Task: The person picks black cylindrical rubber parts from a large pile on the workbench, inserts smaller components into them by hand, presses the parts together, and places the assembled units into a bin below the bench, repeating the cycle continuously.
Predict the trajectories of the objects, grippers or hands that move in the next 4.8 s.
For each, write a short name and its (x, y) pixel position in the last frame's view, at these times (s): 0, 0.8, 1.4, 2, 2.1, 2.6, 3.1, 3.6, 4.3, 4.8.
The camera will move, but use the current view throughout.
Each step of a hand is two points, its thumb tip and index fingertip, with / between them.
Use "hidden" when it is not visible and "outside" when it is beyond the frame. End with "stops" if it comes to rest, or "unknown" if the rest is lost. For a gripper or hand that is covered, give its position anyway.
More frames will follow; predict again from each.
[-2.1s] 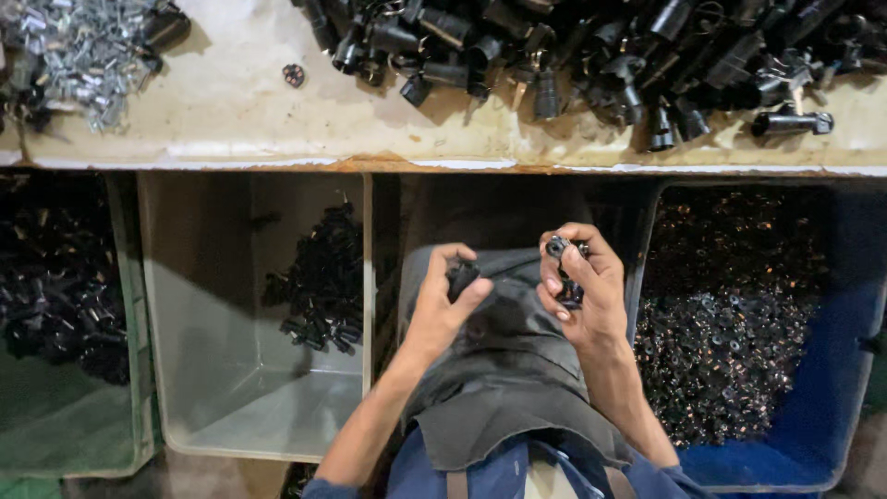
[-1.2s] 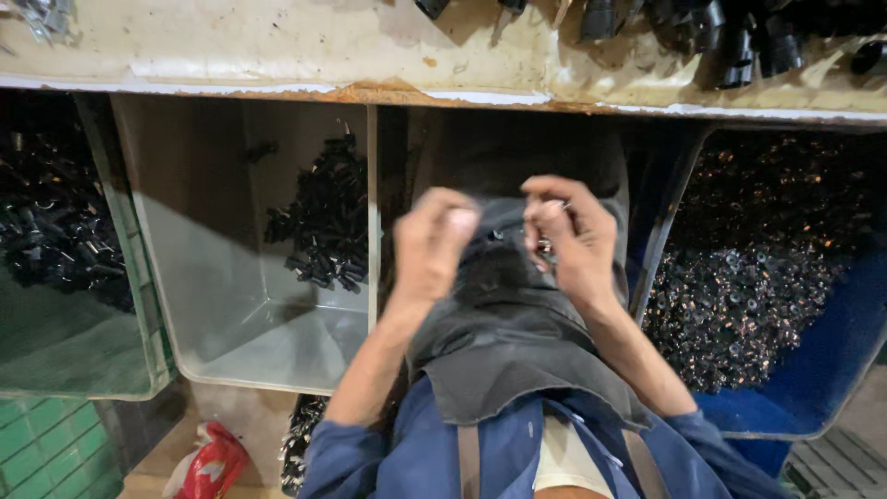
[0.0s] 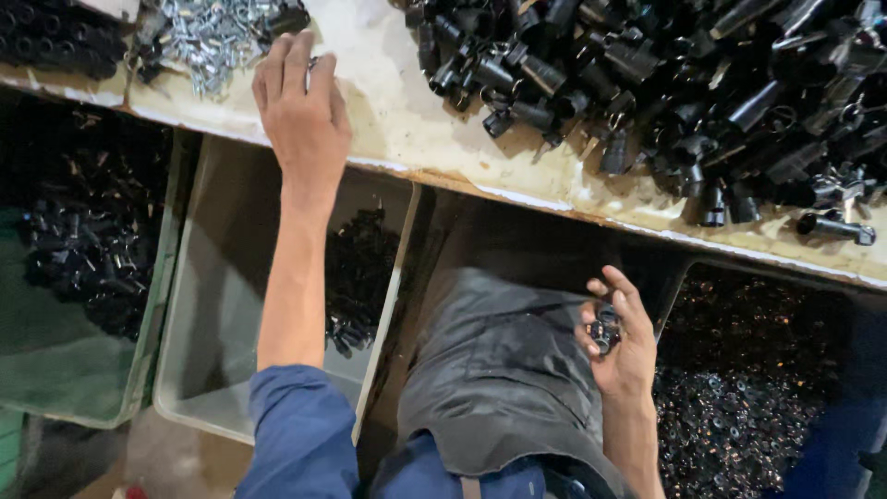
handful of small round inserts: (604, 330) (605, 329) (563, 324) (550, 321) (551, 323) (571, 329) (595, 321) (606, 333) (547, 321) (552, 335)
black cylindrical housing: hidden (346, 46) (487, 269) (505, 302) hidden hidden hidden hidden hidden hidden
black cylindrical housing: hidden hidden hidden (524, 126) (524, 126) (524, 126) (513, 262) (528, 305) (497, 314) hidden
left hand: (342, 70)/(338, 46) (375, 52)/(357, 45) (509, 283)/(511, 265) (508, 312)/(515, 287) (448, 274)/(455, 275) (501, 134)/(490, 101) (536, 277)/(525, 239) (540, 314)/(548, 277) (514, 318)/(521, 281) (454, 275)/(460, 291)
right hand: (624, 293)/(610, 271) (614, 297)/(598, 270) (568, 289)/(560, 280) (528, 300)/(527, 292) (553, 287)/(544, 269) (574, 298)/(567, 274) (622, 307)/(597, 288) (575, 315)/(582, 304) (522, 312)/(525, 304) (559, 289)/(544, 285)

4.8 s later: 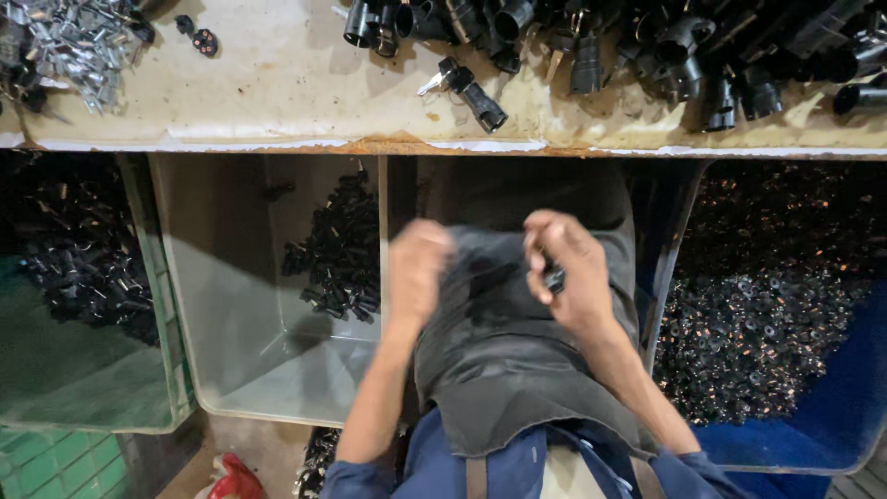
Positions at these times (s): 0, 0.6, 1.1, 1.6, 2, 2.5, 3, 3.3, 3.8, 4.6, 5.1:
handful of small round inserts: (552, 276) (591, 277) (587, 275) (564, 291) (562, 259) (599, 250) (590, 281) (545, 273) hidden hidden hidden
black cylindrical housing: (481, 105) (472, 139) (530, 257) hidden hidden hidden hidden hidden hidden hidden hidden
black cylindrical housing: (585, 67) (585, 67) (585, 67) (585, 67) (585, 67) (552, 211) (536, 256) (502, 265) (503, 258) hidden hidden
left hand: (434, 233)/(446, 248) (497, 143)/(500, 101) (533, 272)/(552, 222) (481, 263)/(482, 255) (510, 193)/(532, 160) (566, 236)/(559, 192) (547, 269)/(556, 218) (516, 273)/(519, 230) (514, 267)/(513, 219) (532, 257)/(527, 207) (520, 253)/(528, 206)
right hand: (552, 224)/(535, 222) (591, 250)/(593, 229) (535, 264)/(560, 246) (552, 229)/(540, 238) (573, 231)/(553, 220) (606, 251)/(612, 221) (561, 249)/(568, 242) (519, 255)/(518, 246) (517, 244)/(518, 240) (534, 237)/(538, 234) (521, 252)/(525, 247)

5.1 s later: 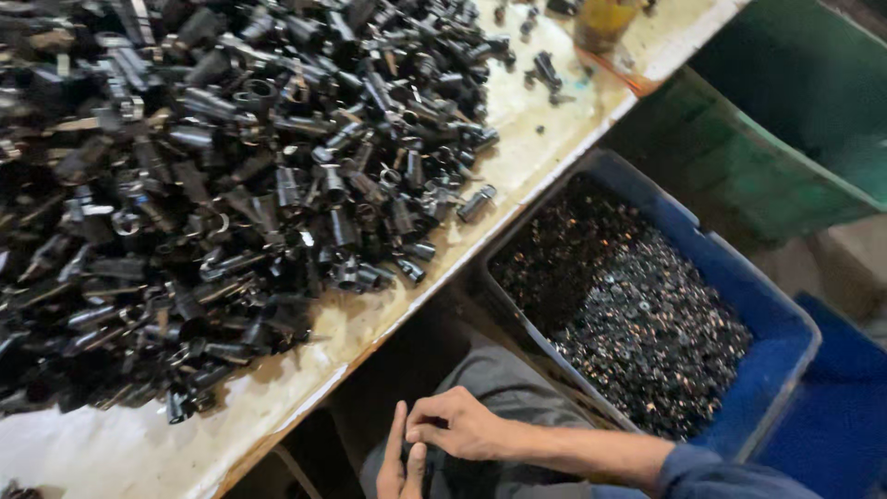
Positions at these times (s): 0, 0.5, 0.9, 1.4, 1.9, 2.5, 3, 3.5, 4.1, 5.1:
handful of small round inserts: hidden hidden hidden hidden (422, 404) (429, 409) (426, 393) (423, 379) hidden (417, 379)
black cylindrical housing: hidden hidden (363, 273) (363, 273) (301, 314) (394, 424) (416, 425) hidden hidden hidden
black cylindrical housing: hidden hidden hidden hidden hidden (225, 342) (225, 342) (225, 342) (234, 355) (377, 414)
left hand: (420, 434)/(400, 395) (346, 462)/(348, 457) (343, 442)/(361, 444) (282, 497)/outside (296, 304)/(265, 286) (407, 427)/(394, 406) (420, 428)/(403, 404) (301, 498)/(319, 489) (268, 343)/(240, 337) (395, 415)/(374, 390)
right hand: (411, 436)/(413, 429) (414, 444)/(406, 439) (393, 456)/(405, 450) (386, 429)/(373, 422) (406, 408)/(396, 392) (430, 391)/(422, 383) (414, 426)/(410, 416) (415, 382)/(404, 376) (434, 361)/(421, 356) (417, 382)/(412, 372)

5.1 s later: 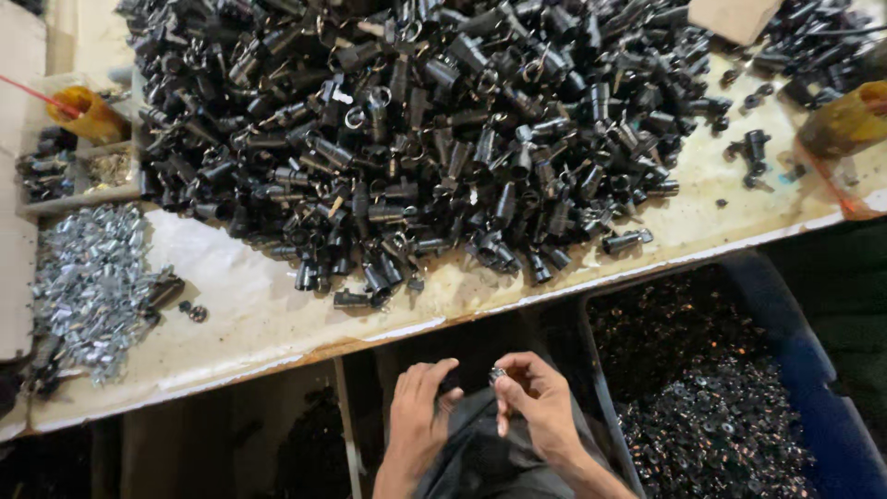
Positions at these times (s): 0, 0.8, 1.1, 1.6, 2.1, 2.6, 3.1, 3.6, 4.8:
black cylindrical housing: hidden hidden hidden (419, 273) (384, 277) (523, 423) (495, 404) (467, 404) hidden
handful of small round inserts: hidden hidden hidden hidden hidden hidden (554, 372) (522, 408) (512, 401)
left hand: (461, 394)/(457, 362) (345, 418)/(342, 416) (488, 299)/(507, 265) (435, 283)/(419, 260) (405, 289)/(383, 264) (537, 433)/(539, 420) (510, 413)/(501, 384) (488, 412)/(480, 376) (376, 298)/(371, 273)
right hand: (496, 377)/(493, 366) (596, 341)/(615, 333) (585, 345)/(591, 348) (601, 317)/(609, 317) (586, 351)/(594, 356) (595, 326)/(597, 331) (561, 333)/(543, 325) (511, 401)/(513, 382) (507, 396)/(495, 377)

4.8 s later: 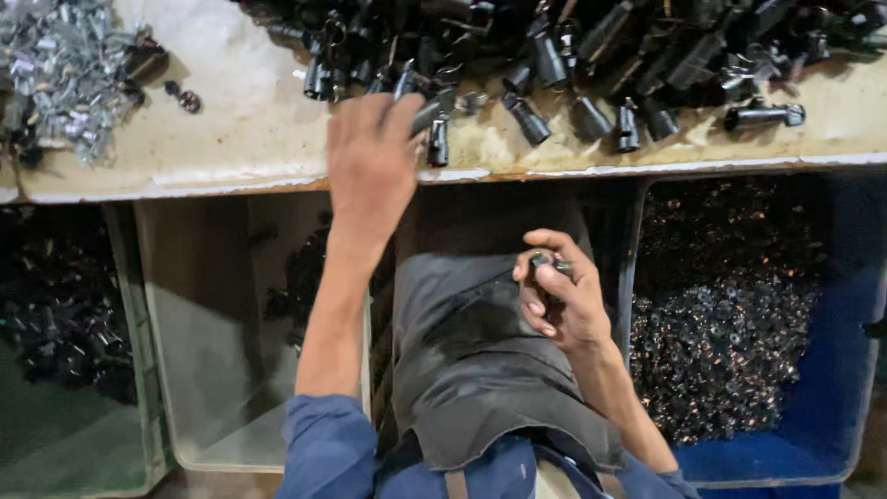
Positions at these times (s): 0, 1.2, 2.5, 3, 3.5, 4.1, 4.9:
handful of small round inserts: (549, 274) (527, 293) (542, 270) (536, 292) (508, 276) (507, 269) (525, 277)
black cylindrical housing: (423, 116) (479, 283) hidden hidden hidden hidden hidden
black cylindrical housing: (438, 143) (438, 143) (468, 248) (493, 275) (466, 278) hidden hidden
black cylindrical housing: (359, 134) (359, 134) (359, 134) (359, 134) (359, 134) (360, 133) (470, 271)
left hand: (416, 121)/(414, 83) (485, 286)/(496, 238) (495, 265)/(480, 233) (497, 285)/(506, 236) (468, 280)/(464, 258) (363, 142)/(330, 114) (493, 279)/(486, 248)
right hand: (546, 268)/(536, 245) (492, 277)/(499, 265) (553, 268)/(538, 253) (500, 273)/(509, 255) (489, 252)/(482, 255) (522, 250)/(497, 238) (514, 176)/(517, 148)

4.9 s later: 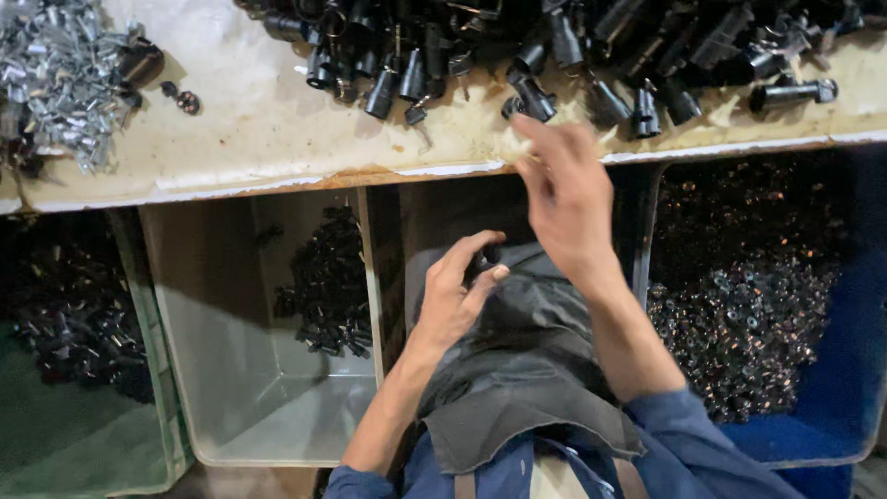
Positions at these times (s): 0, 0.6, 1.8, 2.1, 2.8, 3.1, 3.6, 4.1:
handful of small round inserts: (538, 268) (553, 274) (526, 249) (580, 245) (537, 285) (535, 292) (520, 254) (520, 278)
black cylindrical housing: (534, 97) (534, 97) (534, 97) (515, 116) (493, 271) (490, 274) hidden hidden
left hand: (504, 271)/(495, 239) (510, 272)/(506, 229) (506, 147)/(552, 118) (508, 156)/(484, 101) (494, 279)/(504, 236) (500, 282)/(501, 243) (443, 250)/(462, 259) (392, 187)/(369, 167)
right hand: (524, 164)/(527, 135) (548, 259)/(545, 240) (531, 242)/(521, 228) (588, 244)/(576, 220) (507, 273)/(513, 257) (506, 266)/(509, 260) (494, 243)/(492, 238) (518, 249)/(505, 242)

